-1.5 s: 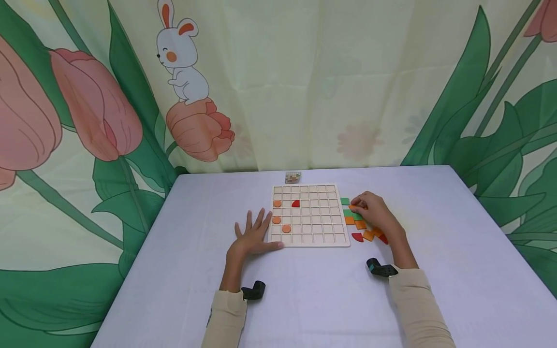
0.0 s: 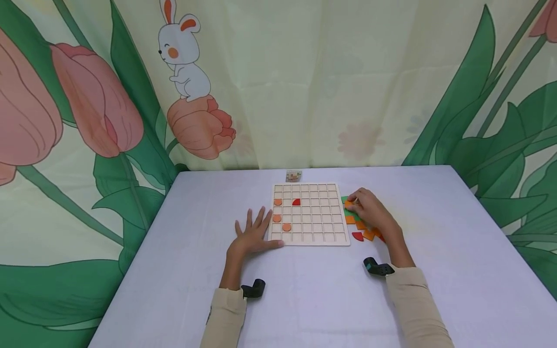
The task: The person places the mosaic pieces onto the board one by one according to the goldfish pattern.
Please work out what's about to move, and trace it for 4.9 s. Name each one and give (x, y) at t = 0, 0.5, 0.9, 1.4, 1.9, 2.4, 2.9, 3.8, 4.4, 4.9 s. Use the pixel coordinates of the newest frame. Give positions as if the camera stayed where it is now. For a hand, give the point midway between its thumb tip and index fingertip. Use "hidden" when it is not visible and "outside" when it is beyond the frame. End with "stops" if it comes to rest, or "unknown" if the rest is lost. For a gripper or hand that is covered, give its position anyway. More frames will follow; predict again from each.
orange square tile: (348, 205) (326, 207) (309, 209) (298, 210) stops
right hand: (350, 205) (328, 207) (311, 210) (299, 211) (298, 210) (298, 210) (299, 211) (337, 203) (369, 208) (384, 219)

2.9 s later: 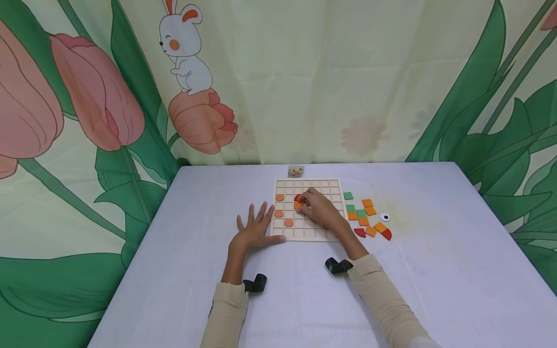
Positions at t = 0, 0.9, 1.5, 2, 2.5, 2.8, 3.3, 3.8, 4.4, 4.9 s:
white round eye tile: (385, 217) (385, 217) (385, 217) (385, 217) (386, 218) (384, 218) (384, 217) (385, 216) (383, 215) (369, 208)
right hand: (301, 207) (339, 199) (372, 205) (386, 216) (389, 219) (388, 220) (386, 218) (388, 218) (386, 217) (371, 210)

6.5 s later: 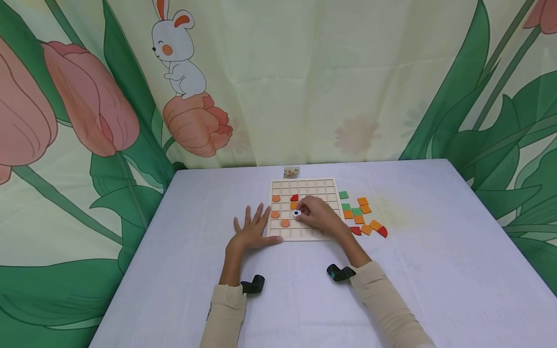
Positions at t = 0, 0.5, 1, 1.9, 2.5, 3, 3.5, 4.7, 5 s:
right hand: (299, 215) (297, 215) (297, 215) (298, 215) (302, 213) (322, 207) (343, 210) (360, 231) (360, 230)

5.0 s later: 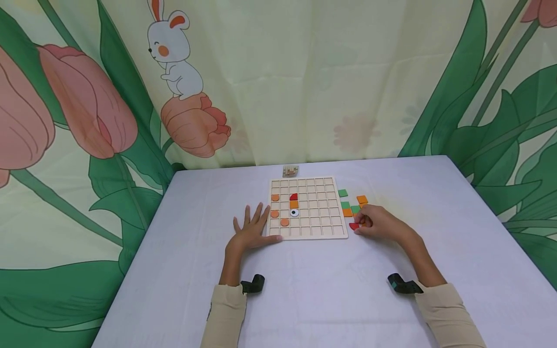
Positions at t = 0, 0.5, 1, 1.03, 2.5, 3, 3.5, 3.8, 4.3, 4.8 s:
red quarter-circle tile: (354, 226) (353, 224) (345, 222) (344, 222) (299, 221) stops
right hand: (360, 229) (359, 227) (350, 226) (349, 226) (302, 224) stops

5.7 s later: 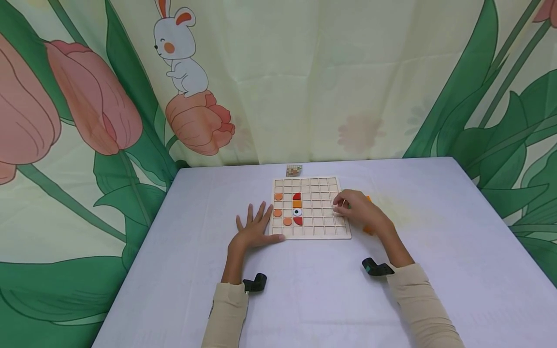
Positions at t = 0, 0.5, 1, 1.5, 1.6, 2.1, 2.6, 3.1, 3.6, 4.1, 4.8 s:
orange square tile: (350, 213) (350, 213) (350, 214) (350, 212) (350, 212) (347, 208) (332, 209) (319, 207) (310, 204) stops
right hand: (338, 209) (352, 214) (352, 215) (352, 216) (353, 216) (348, 211) (333, 212) (320, 210) (309, 207) stops

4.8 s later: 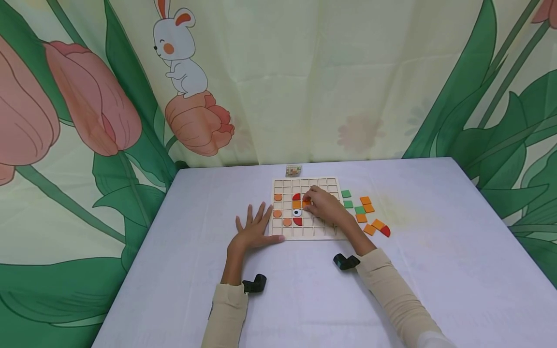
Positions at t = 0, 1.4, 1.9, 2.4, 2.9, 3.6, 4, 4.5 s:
orange square tile: (369, 209) hidden hidden (368, 209) (369, 209) (368, 207) (359, 206) (340, 209)
right hand: (306, 206) (340, 201) (362, 205) (369, 209) (371, 213) (371, 209) (361, 208) (342, 211)

